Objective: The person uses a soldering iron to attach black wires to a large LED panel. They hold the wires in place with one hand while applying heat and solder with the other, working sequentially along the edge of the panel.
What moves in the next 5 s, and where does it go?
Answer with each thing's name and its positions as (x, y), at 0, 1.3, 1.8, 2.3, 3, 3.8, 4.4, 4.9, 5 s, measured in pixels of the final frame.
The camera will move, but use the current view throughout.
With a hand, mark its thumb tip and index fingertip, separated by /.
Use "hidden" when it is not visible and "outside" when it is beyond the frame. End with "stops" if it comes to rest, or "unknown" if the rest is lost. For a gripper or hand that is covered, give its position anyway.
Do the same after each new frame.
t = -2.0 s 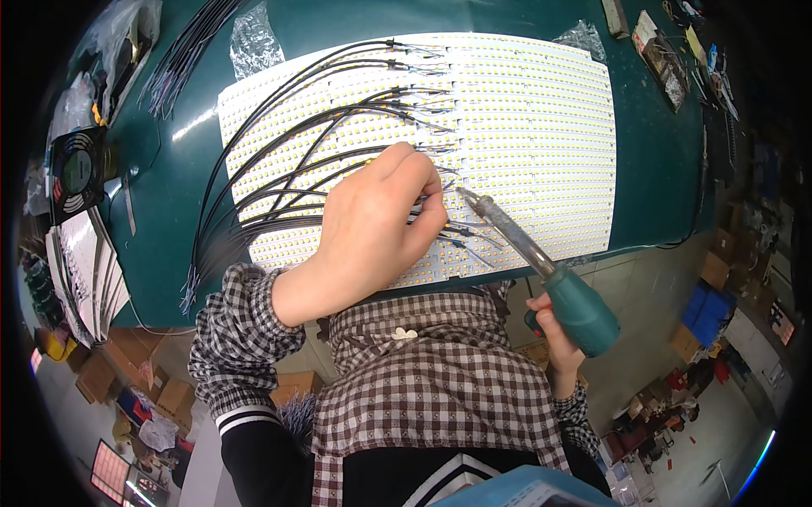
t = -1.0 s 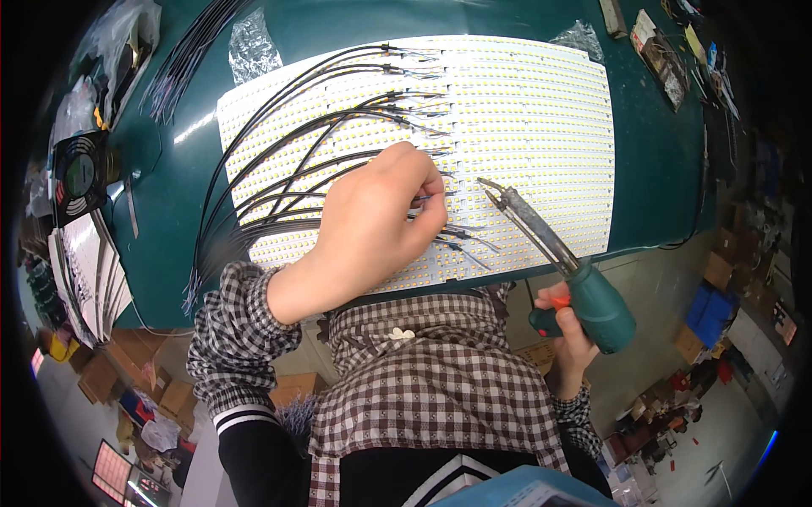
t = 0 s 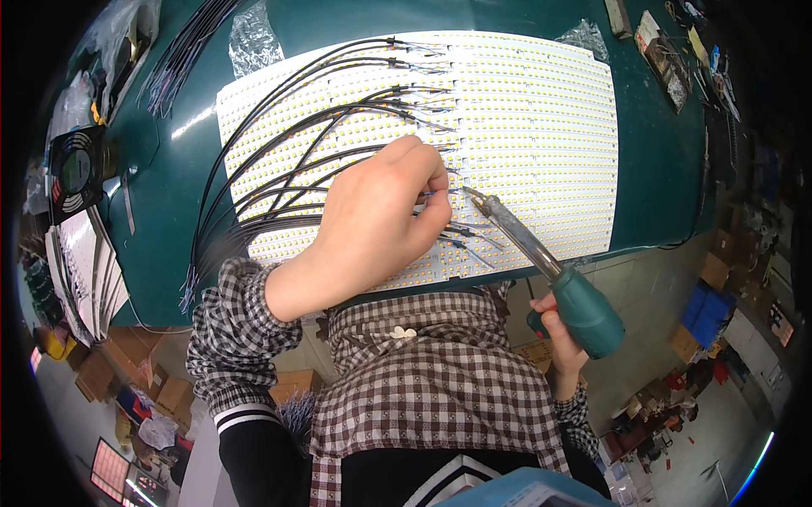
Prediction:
green soldering gun: (563, 279) (601, 272) (604, 278) (602, 278) (565, 289) (557, 288) (573, 287) stops
left hand: (436, 193)/(430, 188) (441, 225)/(440, 219) (421, 222)/(423, 214) (429, 211)/(424, 209) (433, 211)/(426, 212) (435, 212)/(428, 213) (431, 212)/(427, 210) (438, 214)/(433, 208) (438, 213)/(434, 209)
right hand: (531, 311)/(545, 291) (581, 305)/(583, 271) (583, 312)/(586, 276) (581, 315)/(585, 277) (534, 323)/(545, 303) (525, 322)/(540, 303) (549, 321)/(555, 292) (544, 323)/(561, 288) (542, 323)/(561, 289)

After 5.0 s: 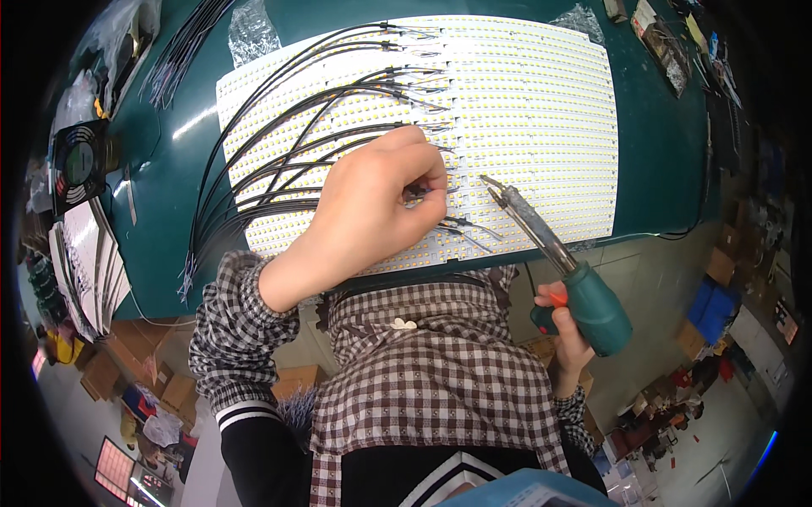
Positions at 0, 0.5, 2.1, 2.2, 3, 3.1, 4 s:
green soldering gun: (576, 273) (569, 277) (600, 273) (602, 272) (606, 265) (606, 263) (577, 280)
black two-lead wire: (292, 191) (291, 191) (295, 174) stops
left hand: (433, 194)/(428, 190) (434, 191)/(426, 188) (428, 203)/(431, 197) (428, 208)/(433, 201) (443, 218)/(447, 208) (438, 214)/(442, 204) (428, 201)/(426, 196)
right hand: (544, 310)/(564, 275) (537, 311)/(549, 293) (575, 309)/(579, 276) (577, 307)/(582, 274) (583, 303)/(585, 268) (583, 301)/(585, 267) (547, 316)/(559, 290)

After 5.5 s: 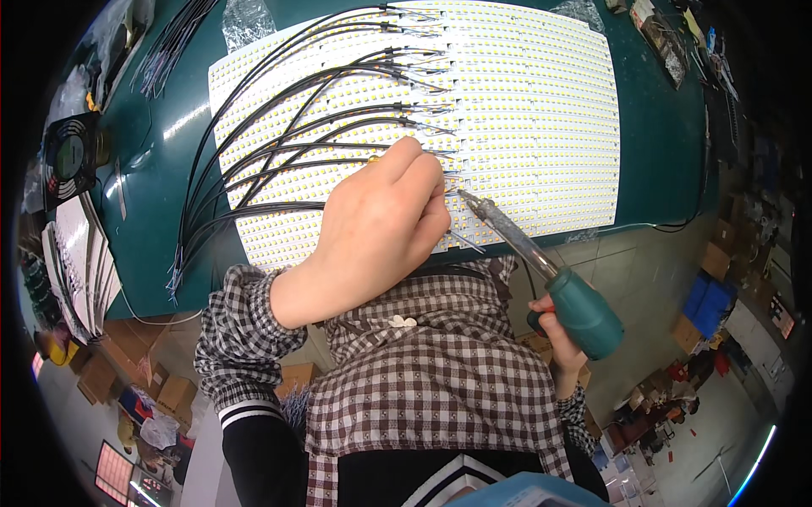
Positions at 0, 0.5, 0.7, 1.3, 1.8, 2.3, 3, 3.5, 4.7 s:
green soldering gun: (562, 278) (569, 279) (579, 274) (581, 272) (580, 275) (567, 277) (561, 276) (567, 277) (599, 262)
black two-lead wire: (289, 204) (290, 205) (289, 205) (290, 204) (291, 204) (292, 203) (292, 203) hidden (296, 183)
right hand: (528, 314)/(539, 301) (536, 314)/(547, 295) (554, 312)/(559, 279) (561, 309)/(561, 277) (559, 311)/(561, 278) (533, 313)/(545, 296) (528, 311)/(538, 296) (530, 312)/(539, 296) (576, 300)/(576, 270)

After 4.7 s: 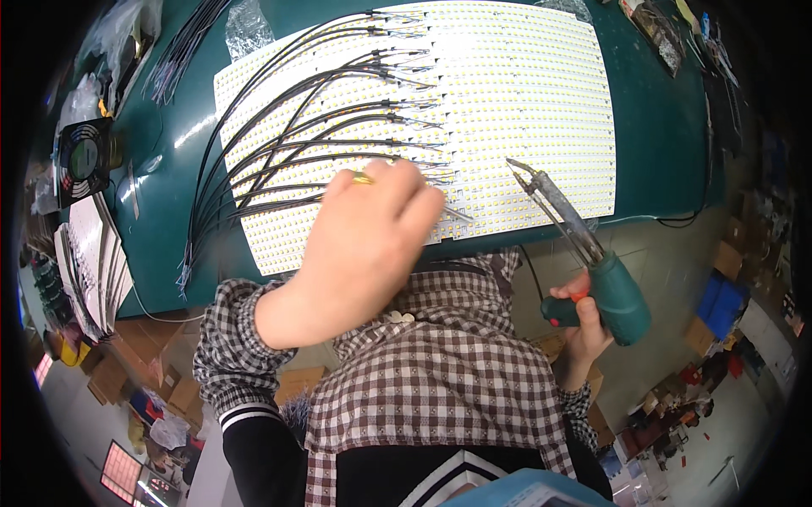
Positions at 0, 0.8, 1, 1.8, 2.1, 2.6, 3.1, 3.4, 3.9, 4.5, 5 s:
green soldering gun: (603, 264) (603, 264) (603, 267) (579, 290) (566, 288) (558, 287) (571, 284) (581, 278) (574, 278) (561, 280) (557, 277)
black two-lead wire: (292, 203) (292, 195) (293, 195) (295, 195) (296, 194) (295, 191) (296, 190) (293, 187) stops
left hand: (420, 220)/(427, 213) (429, 198)/(429, 189) (429, 206)/(428, 198) (432, 212)/(425, 207) (432, 211)/(425, 206) (433, 210)/(425, 202) (432, 208)/(428, 200) (431, 203)/(427, 196) stops
right hand: (579, 303)/(580, 272) (579, 304)/(584, 266) (577, 308)/(583, 269) (546, 328)/(558, 302) (532, 324)/(546, 301) (525, 325)/(549, 292) (534, 321)/(552, 291) (546, 314)/(565, 277) (541, 315)/(556, 286) (527, 315)/(539, 298) (524, 315)/(544, 286)

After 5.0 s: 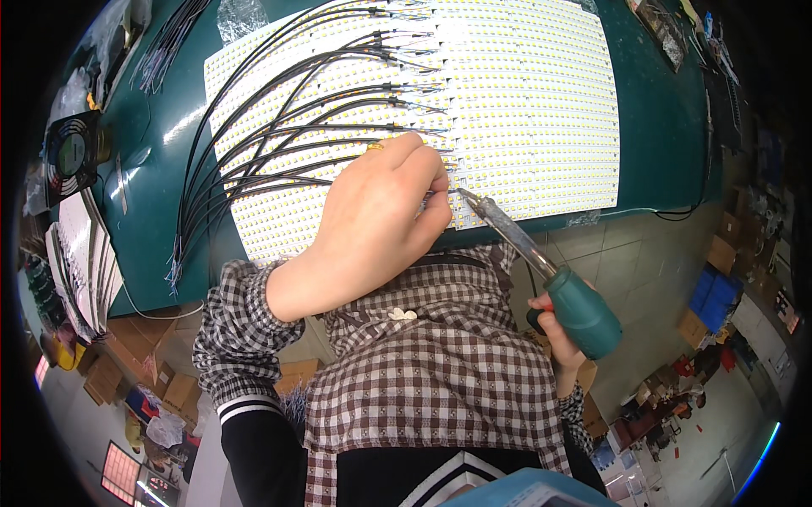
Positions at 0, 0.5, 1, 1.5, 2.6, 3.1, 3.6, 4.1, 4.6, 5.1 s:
green soldering gun: (560, 276) (568, 276) (585, 271) (588, 271) (567, 273) (559, 273) (560, 272) (575, 270) (562, 271) (575, 269)
black two-lead wire: (290, 179) (289, 178) (285, 181) (288, 152) stops
right hand: (526, 315)/(546, 284) (534, 311)/(543, 298) (563, 307)/(562, 284) (565, 308)/(566, 283) (536, 311)/(544, 293) (525, 311)/(542, 285) (526, 311)/(543, 285) (542, 305)/(550, 285) (530, 310)/(539, 294) (540, 309)/(551, 285)

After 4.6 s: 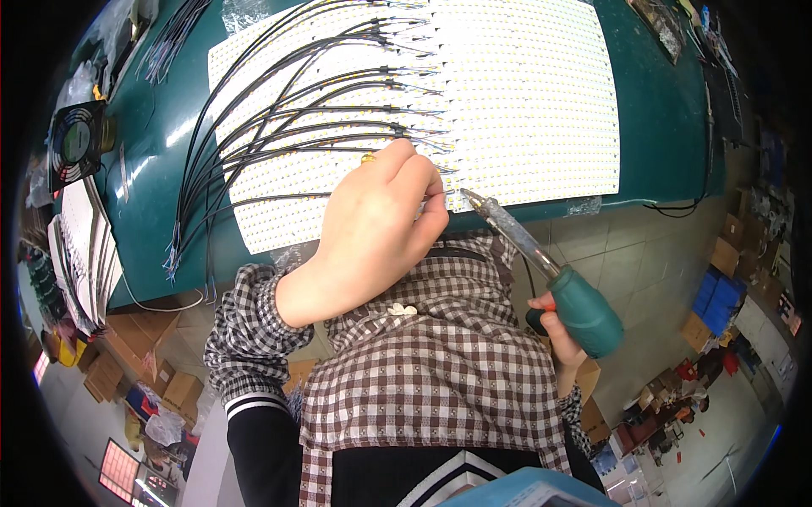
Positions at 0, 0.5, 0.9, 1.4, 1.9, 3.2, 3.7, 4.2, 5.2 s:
green soldering gun: (562, 276) (575, 274) (582, 274) (575, 275) (565, 277) (569, 276) (634, 237) (699, 254) (694, 257)
left hand: (433, 199)/(426, 196) (431, 199)/(429, 194) (431, 195)/(427, 190) (432, 195)/(428, 192) (432, 192)/(430, 190) (433, 195)/(429, 191) (360, 211)/(357, 191) outside outside
right hand: (529, 314)/(539, 298) (539, 313)/(551, 290) (546, 315)/(567, 277) (542, 312)/(552, 289) (530, 314)/(540, 298) (537, 311)/(544, 295) (629, 267)/(614, 235) (689, 285)/(673, 250) (686, 284)/(670, 253)

